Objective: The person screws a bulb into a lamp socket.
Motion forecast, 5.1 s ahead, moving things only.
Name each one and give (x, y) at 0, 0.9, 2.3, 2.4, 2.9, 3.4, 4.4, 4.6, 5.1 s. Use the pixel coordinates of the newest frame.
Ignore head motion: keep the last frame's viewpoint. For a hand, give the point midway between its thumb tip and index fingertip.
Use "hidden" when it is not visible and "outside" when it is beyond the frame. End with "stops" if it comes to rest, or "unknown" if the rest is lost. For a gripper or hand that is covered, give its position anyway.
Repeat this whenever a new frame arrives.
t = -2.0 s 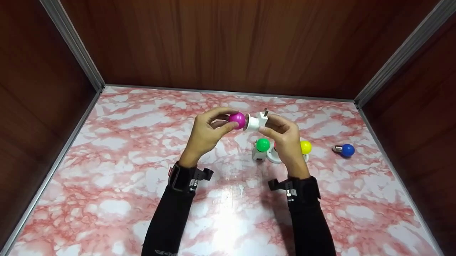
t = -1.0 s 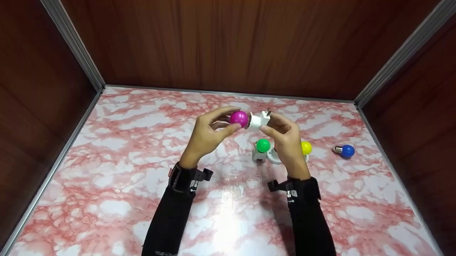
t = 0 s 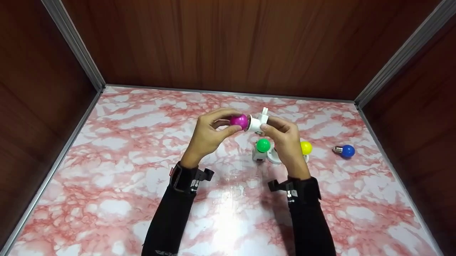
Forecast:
right hand: (265, 119) (264, 121) (265, 119) (265, 120) (264, 121) (264, 119) (256, 119) (254, 120) (248, 122)

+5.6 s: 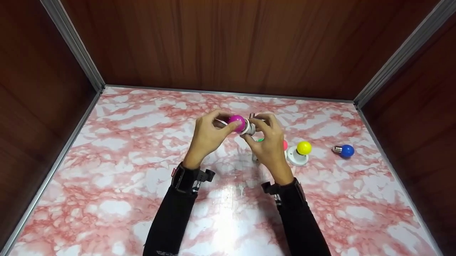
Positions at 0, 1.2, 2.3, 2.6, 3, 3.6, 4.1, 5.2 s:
magenta light bulb: (237, 124) (231, 140) (235, 145) stops
round white plug-in socket: (250, 127) (234, 148) (237, 153) (238, 153) (235, 154) stops
left hand: (241, 117) (233, 135) (237, 141) (237, 141) (236, 138) (215, 120) (210, 122) (206, 122)
right hand: (248, 125) (234, 145) (238, 151) (239, 151) (245, 147) (306, 124) (347, 131) (347, 139)

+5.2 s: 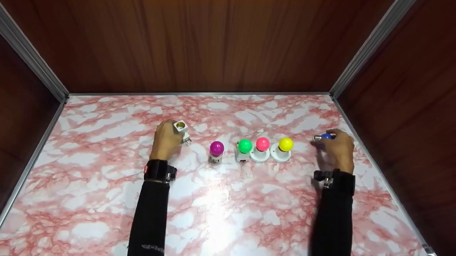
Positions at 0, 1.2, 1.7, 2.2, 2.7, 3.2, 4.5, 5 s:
square white socket with red switch: (181, 129) (202, 125) (208, 126) (214, 127) stops
blue light bulb: (326, 137) (265, 117) (251, 120) (240, 127) (238, 130) stops
left hand: (184, 126) (210, 122) (210, 118) (214, 119) (218, 122) stops
right hand: (326, 131) (269, 113) (258, 116) (245, 124) (242, 127) (244, 125) (242, 130) (243, 129)

